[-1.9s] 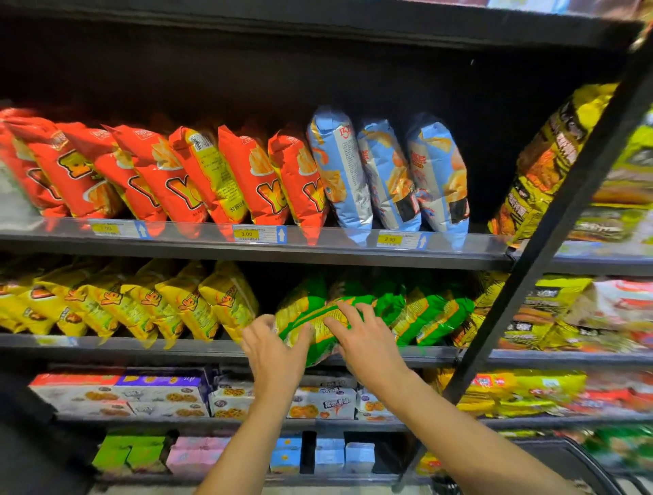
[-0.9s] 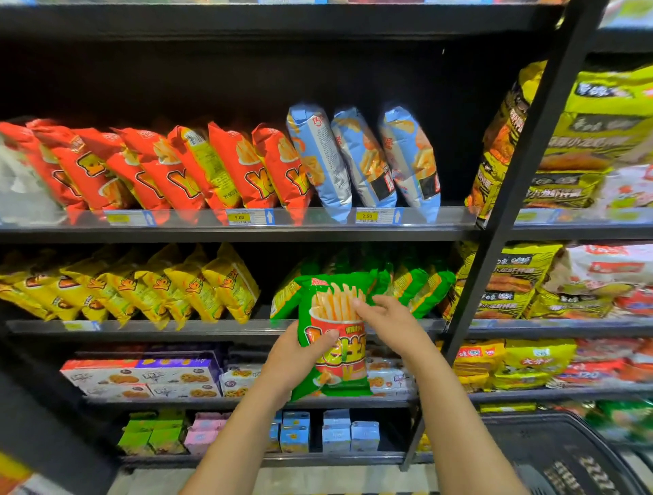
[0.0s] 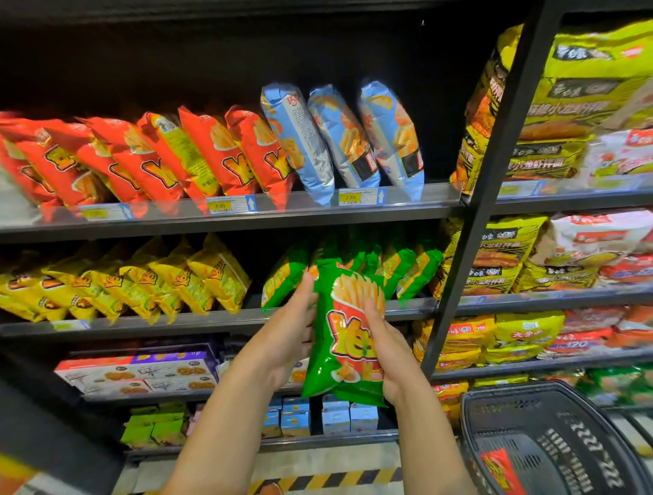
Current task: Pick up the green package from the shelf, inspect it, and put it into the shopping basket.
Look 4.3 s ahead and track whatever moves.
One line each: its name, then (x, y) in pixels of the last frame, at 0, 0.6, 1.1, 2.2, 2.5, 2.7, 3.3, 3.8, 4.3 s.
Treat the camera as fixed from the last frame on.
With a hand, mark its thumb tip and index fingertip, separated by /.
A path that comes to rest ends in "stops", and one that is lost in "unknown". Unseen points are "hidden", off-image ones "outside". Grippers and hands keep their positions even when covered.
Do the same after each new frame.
green snack bag: (347, 335) (345, 325) (363, 319) (358, 340) (358, 340) (356, 328) (308, 319) (328, 320) (325, 319)
left hand: (311, 271)/(336, 293) (324, 283)/(347, 305) (356, 298)/(347, 287) (341, 306)/(341, 312) (333, 307)/(318, 290) (355, 311)/(344, 291) (313, 313)/(303, 298) (308, 320)/(316, 303) (309, 322)/(315, 305)
right hand: (363, 301)/(348, 315) (408, 287)/(370, 306) (375, 321)/(374, 305) (378, 300)/(355, 316) (367, 315)/(360, 313) (350, 305)/(356, 302) (328, 310)/(349, 291) (326, 318)/(334, 301) (328, 324)/(336, 305)

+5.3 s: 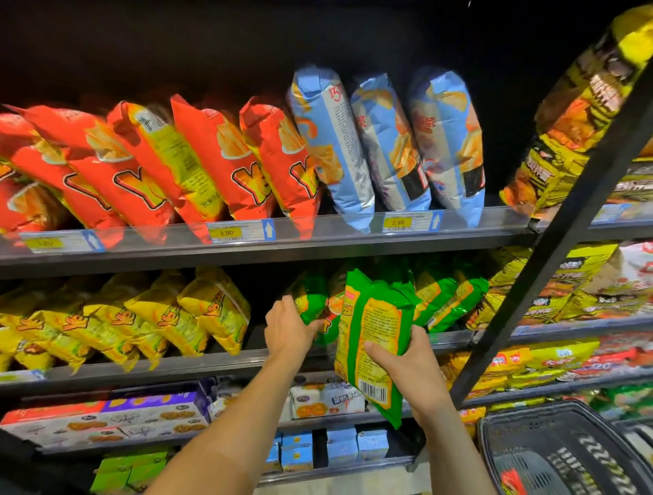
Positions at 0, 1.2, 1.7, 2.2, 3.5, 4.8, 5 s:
green snack bag: (308, 301) (242, 304) (239, 307) (239, 305) (248, 317) stops
green snack bag: (375, 342) (282, 293) (276, 296) (281, 303) stops
green snack bag: (335, 309) (335, 309) (335, 309) (335, 309) (358, 315) (459, 421) (452, 425)
left hand: (322, 320)/(294, 308) (253, 303)/(238, 307) (242, 312)/(223, 325) (275, 316)/(263, 320) (358, 307)/(342, 285) (497, 383)/(438, 371) (476, 388)/(436, 381)
right hand: (365, 344)/(387, 326) (268, 301)/(292, 294) (266, 306)/(290, 294) (288, 323)/(302, 293) (382, 302)/(398, 289) (481, 391)/(448, 381) (527, 382)/(458, 387)

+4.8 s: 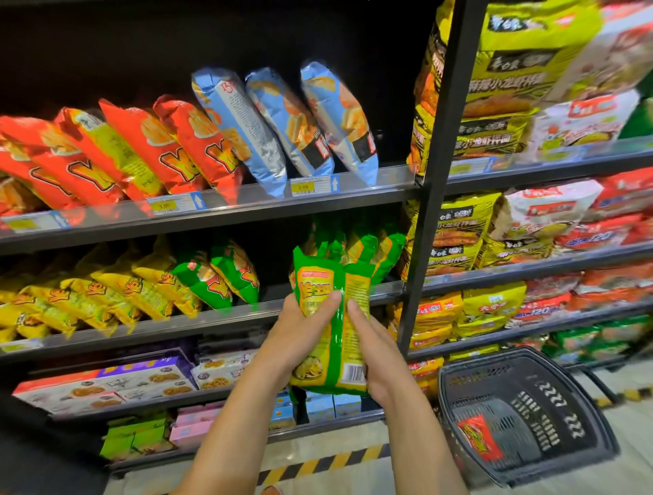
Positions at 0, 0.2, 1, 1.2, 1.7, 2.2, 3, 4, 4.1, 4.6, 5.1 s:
green snack bag: (333, 325) (328, 328) (344, 318) (349, 316) (346, 323) (334, 326) (335, 310) (316, 301) (319, 302) (335, 314) (348, 317)
left hand: (336, 284)/(321, 292) (326, 291)/(317, 299) (341, 321)/(328, 291) (342, 349)/(326, 293) (334, 312)/(327, 294) (322, 294)/(323, 301) (332, 316)/(318, 284) (308, 339)/(302, 302) (312, 340)/(304, 302) (325, 301)/(322, 297) (321, 280)/(337, 293)
right hand: (347, 302)/(334, 301) (380, 291)/(342, 305) (353, 337)/(358, 304) (361, 348)/(366, 308) (358, 314)/(352, 304) (356, 288)/(343, 298) (331, 305)/(340, 286) (333, 327)/(339, 291) (337, 331)/(343, 291) (355, 295)/(348, 301) (370, 291)/(350, 300)

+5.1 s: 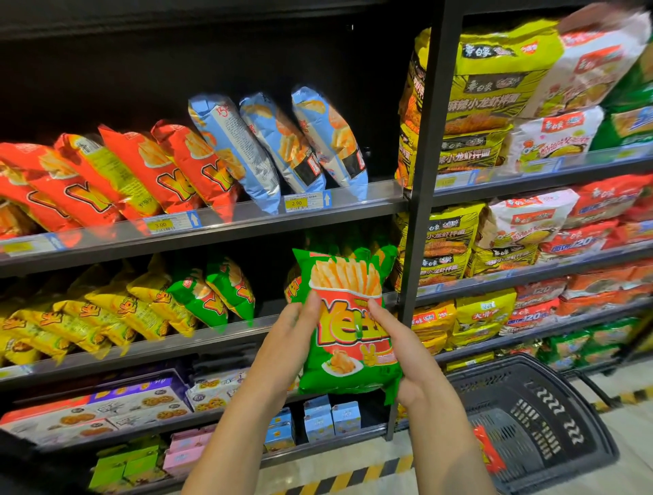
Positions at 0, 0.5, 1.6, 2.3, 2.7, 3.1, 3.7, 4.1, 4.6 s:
green snack bag: (345, 327) (340, 325) (325, 327) (249, 292) (260, 275) (262, 280) stops
green snack bag: (302, 277) (302, 277) (302, 277) (302, 277) (302, 277) (301, 274) (307, 267) (319, 288) (359, 306)
left hand: (318, 291)/(333, 304) (315, 290)/(332, 297) (314, 341)/(305, 313) (260, 293)/(238, 291) (272, 268)/(243, 271) (277, 281)/(251, 291) (270, 288)/(242, 300) (286, 269)/(256, 273) (343, 286)/(338, 289)
right hand: (365, 301)/(346, 310) (359, 300)/(349, 296) (331, 336)/(334, 317) (298, 274)/(323, 269) (300, 266)/(322, 270) (306, 273)/(314, 284) (314, 265)/(324, 280) (336, 267)/(344, 290) (370, 291)/(366, 285)

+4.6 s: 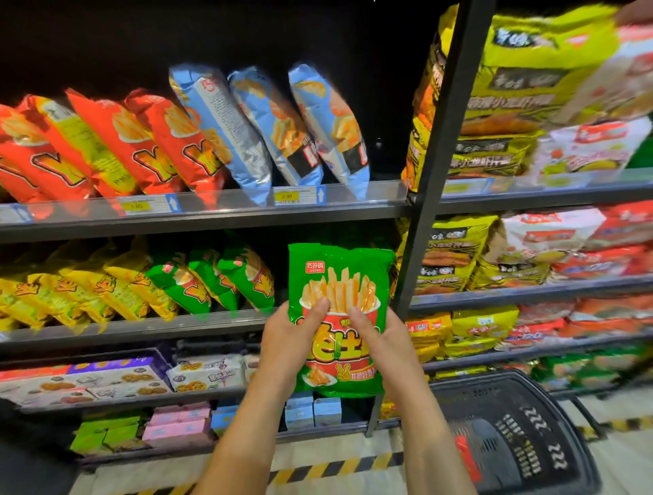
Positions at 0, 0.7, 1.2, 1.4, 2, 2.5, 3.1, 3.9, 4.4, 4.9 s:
green snack bag: (340, 319) (348, 365) (356, 376) (357, 372) (340, 306) (411, 292) (522, 322) (546, 381) (495, 435) (466, 457)
left hand: (324, 296)/(320, 298) (328, 303)/(333, 310) (333, 311)/(340, 305) (341, 315)/(337, 303) (326, 280)/(327, 278) (395, 299)/(395, 291) (515, 321)/(503, 320) (533, 381)/(513, 369) (480, 432)/(473, 422) (456, 454)/(448, 447)
right hand: (352, 307)/(351, 298) (385, 299)/(373, 301) (392, 305)/(387, 306) (395, 303)/(390, 306) (350, 307)/(357, 297) (417, 298)/(426, 293) (530, 344)/(541, 346) (549, 390)/(553, 399) (493, 442)/(494, 449) (464, 462)/(465, 470)

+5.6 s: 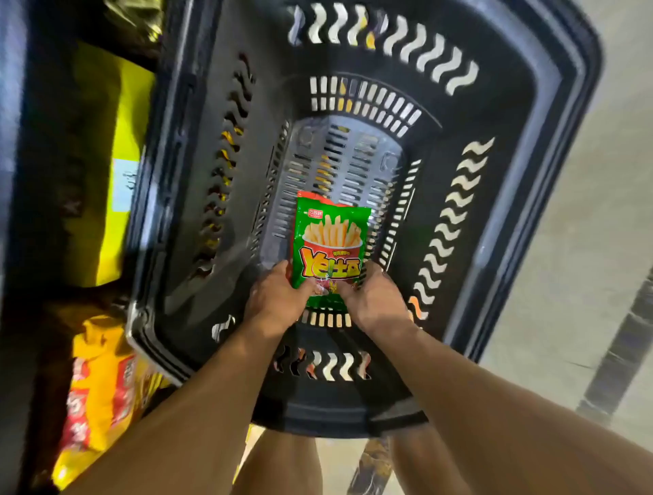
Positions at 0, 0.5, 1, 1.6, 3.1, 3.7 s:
green snack bag: (331, 251) (372, 294) (372, 294) hidden hidden hidden
left hand: (317, 277)/(294, 265) (302, 446)/(250, 372) unknown
right hand: (335, 279)/(358, 270) (356, 458)/(383, 349) unknown

